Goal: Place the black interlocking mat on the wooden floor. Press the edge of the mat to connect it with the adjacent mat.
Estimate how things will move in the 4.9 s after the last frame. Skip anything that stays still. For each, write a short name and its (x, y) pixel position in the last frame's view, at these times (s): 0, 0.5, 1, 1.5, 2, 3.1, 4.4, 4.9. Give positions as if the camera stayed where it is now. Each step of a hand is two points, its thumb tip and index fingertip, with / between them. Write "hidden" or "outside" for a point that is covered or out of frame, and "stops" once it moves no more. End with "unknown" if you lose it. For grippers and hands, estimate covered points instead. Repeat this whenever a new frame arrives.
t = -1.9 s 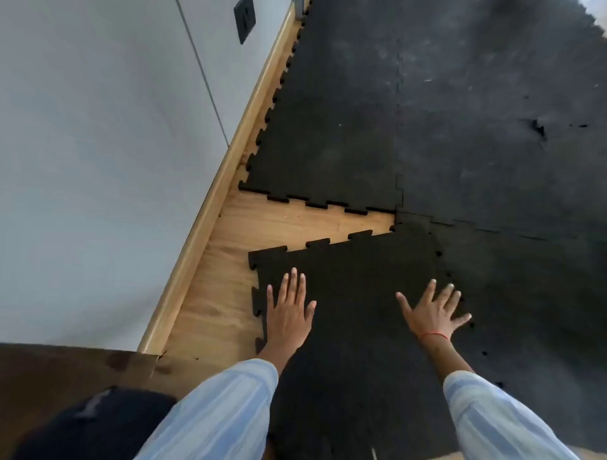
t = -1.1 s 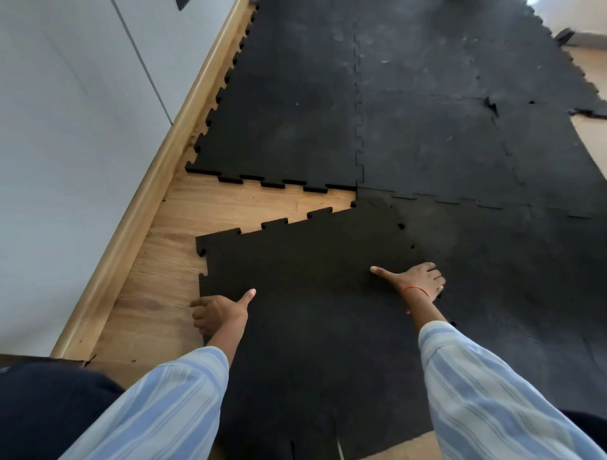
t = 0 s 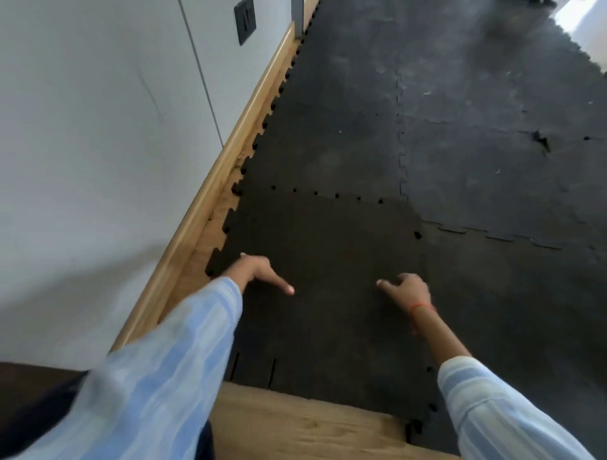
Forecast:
black interlocking floor mat: (322, 289) (311, 279) (316, 276) (319, 262) (322, 262) (311, 274) (306, 269) (306, 269)
left hand: (289, 292)/(255, 257) (288, 307)/(268, 260) (304, 303)/(286, 249) (309, 283)/(290, 231) (295, 226)/(276, 186) (283, 235)/(260, 193) (322, 232)/(316, 207) (341, 236)/(337, 211)
right hand: (377, 282)/(398, 281) (338, 333)/(372, 287) (332, 266)/(371, 245) (339, 269)/(364, 220) (367, 223)/(397, 199) (356, 236)/(389, 210) (357, 236)/(375, 219) (357, 234)/(386, 218)

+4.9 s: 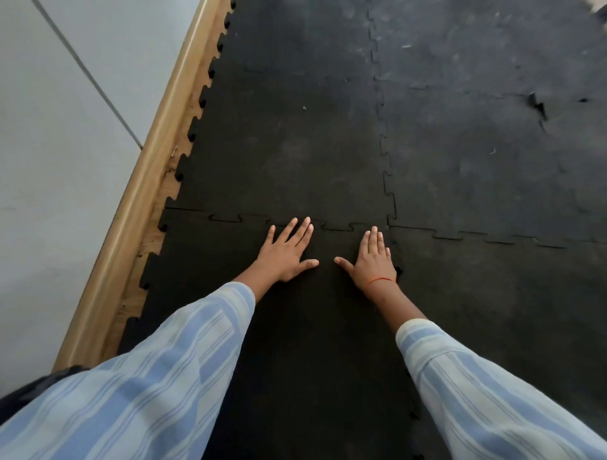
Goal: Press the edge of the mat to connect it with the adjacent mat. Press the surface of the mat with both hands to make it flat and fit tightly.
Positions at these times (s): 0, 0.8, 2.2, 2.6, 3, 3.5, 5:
left hand: (317, 260)/(310, 224) (371, 266)/(380, 241) (386, 363)/(404, 331) (390, 367)/(406, 329) (397, 380)/(404, 328) (391, 351)/(405, 320) (368, 257)/(373, 230)
right hand: (337, 256)/(370, 229) (375, 280)/(397, 257) (382, 404)/(424, 384) (386, 409)/(425, 387) (378, 449)/(431, 438) (372, 415)/(402, 388) (377, 267)/(388, 246)

